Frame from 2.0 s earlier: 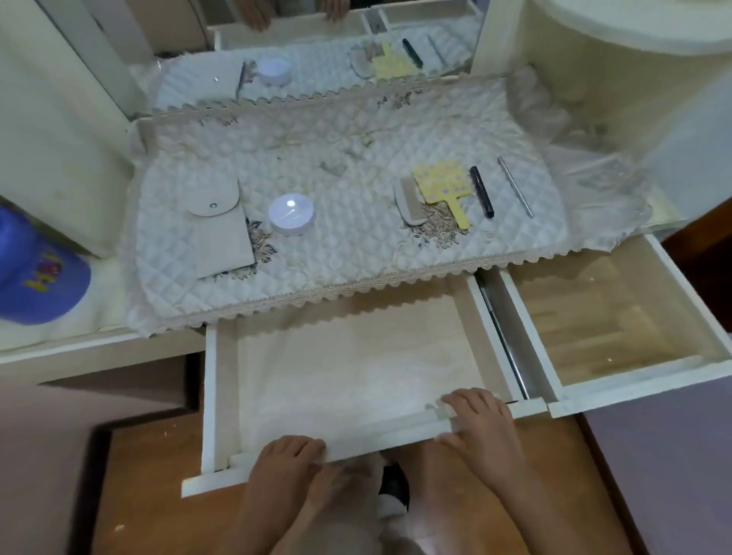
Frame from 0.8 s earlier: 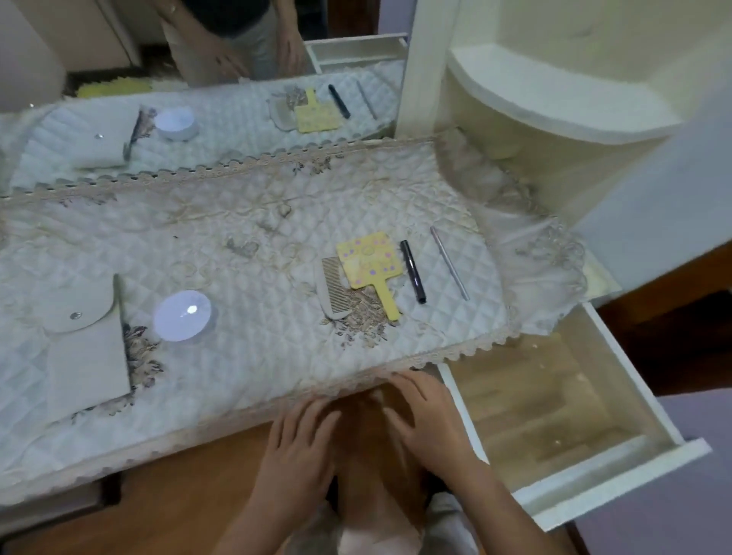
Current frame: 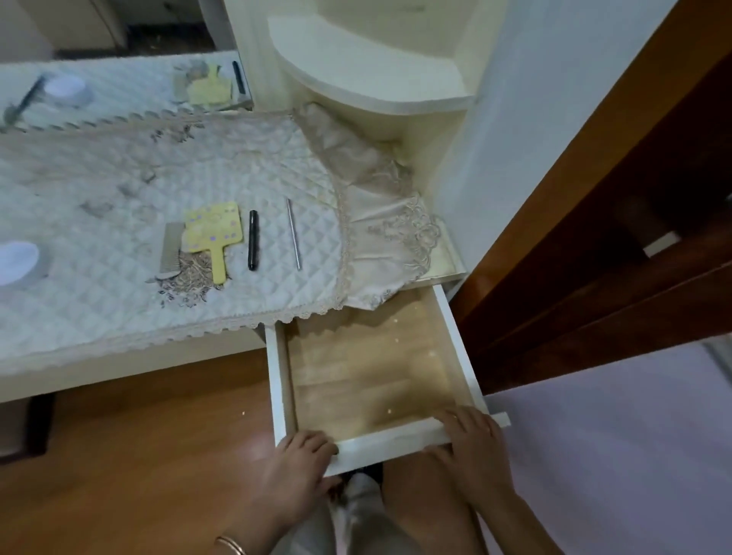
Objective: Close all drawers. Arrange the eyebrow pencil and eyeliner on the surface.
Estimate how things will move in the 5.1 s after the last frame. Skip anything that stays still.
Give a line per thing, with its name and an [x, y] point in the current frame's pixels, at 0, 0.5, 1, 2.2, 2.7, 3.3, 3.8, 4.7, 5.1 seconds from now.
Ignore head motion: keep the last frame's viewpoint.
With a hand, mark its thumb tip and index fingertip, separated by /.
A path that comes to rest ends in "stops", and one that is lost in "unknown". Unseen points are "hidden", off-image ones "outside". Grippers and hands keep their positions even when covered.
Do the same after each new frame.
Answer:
small white drawer with wooden bottom: [372, 375] [366, 333] hidden hidden hidden hidden hidden hidden hidden
thin silver eyebrow pencil: [294, 235] [294, 235] [294, 235] [270, 209] [264, 206] [296, 222] [286, 247] [281, 242] [281, 242]
small silver pencil cap: hidden hidden hidden hidden [248, 175] [259, 220] [271, 238] stops
black eyeliner pen: [253, 240] [253, 240] [253, 240] [253, 240] [253, 240] [253, 240] [253, 238] [220, 257] [245, 246]
small black eyeliner cap: hidden hidden hidden hidden hidden hidden hidden [270, 159] [265, 228]
left hand: [342, 502]/[336, 476] [314, 381]/[311, 316] [300, 321]/[312, 290] [239, 195]/[247, 196] [247, 168]/[253, 172] [264, 202]/[261, 205] [255, 225]/[246, 221] [223, 243]/[222, 249] [253, 243]/[240, 247]
right hand: [424, 465]/[431, 431] [394, 365]/[397, 286] [393, 295]/[392, 273] [268, 212]/[267, 211] [255, 200]/[248, 195] [288, 206]/[284, 206] [285, 227]/[292, 220] [257, 139]/[266, 136] [250, 214]/[259, 211]

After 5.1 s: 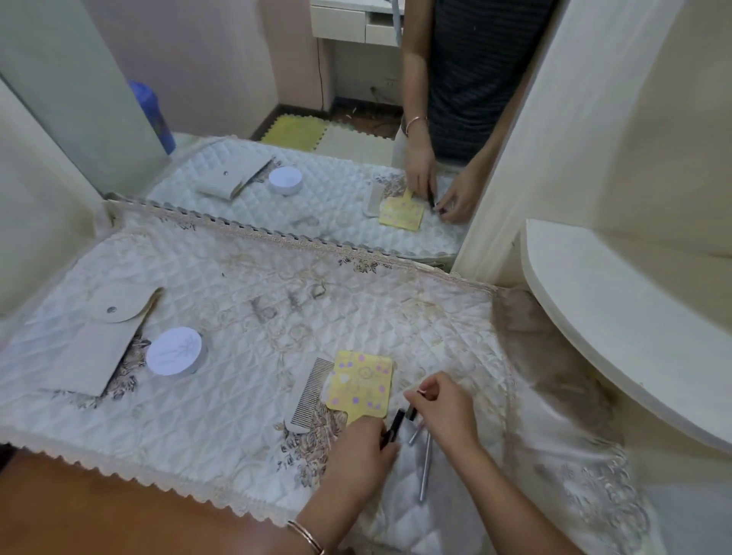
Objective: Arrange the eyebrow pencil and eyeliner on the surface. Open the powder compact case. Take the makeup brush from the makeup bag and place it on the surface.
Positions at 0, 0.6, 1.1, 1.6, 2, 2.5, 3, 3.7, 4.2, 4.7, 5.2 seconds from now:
small black eyeliner cap: [413, 410] [412, 425] [414, 418] stops
round white powder compact: [175, 351] [175, 351] [175, 351] [169, 352] [148, 357] [169, 374] [250, 377] [247, 368] stops
cream makeup pouch with snap flap: [105, 339] [105, 339] [105, 339] [105, 339] [105, 339] [105, 339] [105, 339] [105, 339] [119, 340] [110, 341] [79, 340]
left hand: [398, 437]/[385, 445] [361, 413]/[357, 410] [173, 408]/[159, 381] [129, 424]/[139, 388] [153, 387]/[146, 332] [128, 407]/[177, 347] [235, 411]/[255, 378] [139, 352]/[142, 354] [117, 345]/[93, 306] [113, 317]/[115, 295] [41, 338]/[94, 319]
right hand: [406, 392]/[417, 395] [411, 399]/[408, 404] [263, 373]/[267, 358] [146, 371]/[173, 321] [119, 375]/[149, 332] [204, 317]/[228, 344] [260, 312]/[276, 339] [205, 306]/[218, 301] [93, 321]/[121, 292] [119, 306]/[114, 311] [156, 252]/[162, 238]

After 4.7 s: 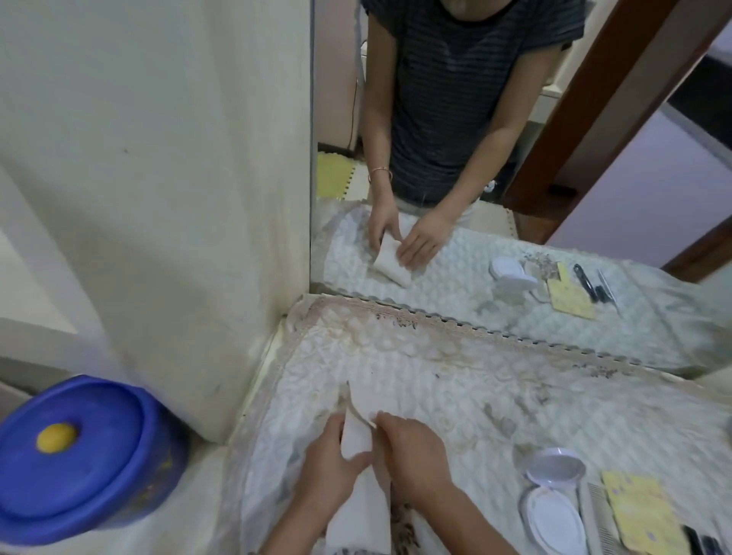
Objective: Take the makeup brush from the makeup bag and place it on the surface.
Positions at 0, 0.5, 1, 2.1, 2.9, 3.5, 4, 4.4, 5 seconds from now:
cream makeup pouch with snap flap: [361, 475] [401, 502] [416, 538] [397, 543] [381, 525] [396, 539] [414, 541] [426, 542] [420, 542]
slim silver makeup brush: hidden [439, 450] [465, 476] [472, 503] [587, 457] outside stops
slim silver makeup brush: hidden hidden [493, 498] [473, 503] [545, 429] [474, 542] stops
left hand: [374, 447]/[358, 415] [409, 519]/[410, 471] [424, 554]/[432, 505] outside/[414, 514] outside/[381, 495] [410, 554]/[402, 494] [419, 506]/[424, 490] [429, 498]/[437, 492] [426, 474]/[439, 500]
right hand: [381, 434]/[382, 442] [477, 386]/[481, 369] [445, 495]/[457, 461] [464, 436]/[474, 458] [566, 390]/[579, 396] [483, 414]/[484, 391] [442, 461]/[432, 457] [448, 484]/[437, 470] [448, 496]/[431, 481]

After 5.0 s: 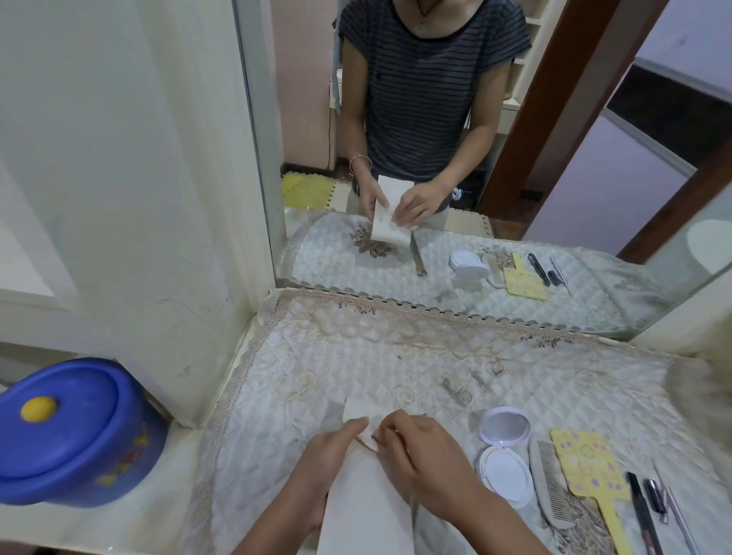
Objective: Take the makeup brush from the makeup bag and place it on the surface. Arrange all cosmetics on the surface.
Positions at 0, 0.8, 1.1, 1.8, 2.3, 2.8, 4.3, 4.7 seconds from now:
round white powder compact: [506, 469] [506, 469] [506, 469] [506, 469] [506, 469] [512, 470] [457, 462] [457, 462]
cream makeup pouch with snap flap: [368, 484] [373, 482] [357, 476] [371, 466] [370, 464] [369, 451] stops
slim silver makeup brush: [424, 428] [424, 428] [424, 428] [424, 428] [424, 428] [484, 458] [409, 461] [409, 461]
slim silver makeup brush: [420, 484] [420, 484] [425, 469] [413, 467] [431, 481] [434, 465] stops
yellow patterned hand mirror: [589, 467] [589, 467] [589, 467] [589, 467] [589, 467] [589, 467] [594, 465] [547, 467]
left hand: [372, 426]/[385, 448] [373, 443]/[379, 441] [364, 447]/[353, 430] [377, 458]/[348, 406] [388, 502]/[377, 430] [426, 510]/[416, 470] [463, 496]/[452, 456] [529, 513]/[521, 482]
right hand: [386, 436]/[379, 433] [367, 443]/[370, 439] [407, 465]/[425, 453] [413, 473]/[416, 458] [418, 499]/[412, 477] [498, 502]/[510, 465] [578, 491]/[572, 471] [566, 502]/[531, 523]

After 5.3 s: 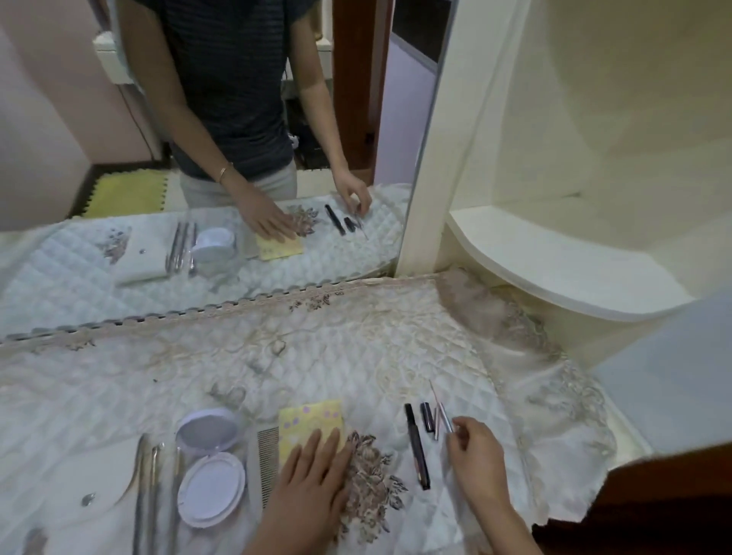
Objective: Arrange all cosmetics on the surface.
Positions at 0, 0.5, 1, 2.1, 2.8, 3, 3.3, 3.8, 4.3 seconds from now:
thin silver eyebrow pencil: [448, 426] [450, 423] [450, 423] [427, 434] [415, 432] [409, 435] [401, 428] [382, 444] [384, 447]
small silver pencil cap: [436, 425] [436, 425] [436, 425] [395, 424] [390, 433] [390, 435] [390, 435] [372, 439] [372, 443]
black eyeliner pen: [417, 446] [409, 441] [356, 450] [348, 429] stops
small black eyeliner cap: [427, 417] [422, 416] [376, 431] [359, 426] stops
left hand: [348, 477]/[349, 429] [407, 476]/[415, 469] [359, 497]/[372, 475] [398, 429]/[396, 420] [380, 426]/[384, 429] [383, 446]/[381, 433] [373, 461]/[367, 446] [362, 461]/[369, 443] [362, 488]/[366, 433]
right hand: [453, 433]/[450, 420] [423, 421]/[424, 413] [370, 433]/[380, 438] [425, 443]/[421, 437] [416, 437]/[409, 429] [408, 437]/[399, 428] [405, 439]/[400, 421] [380, 447]/[367, 420] [385, 449]/[381, 427]

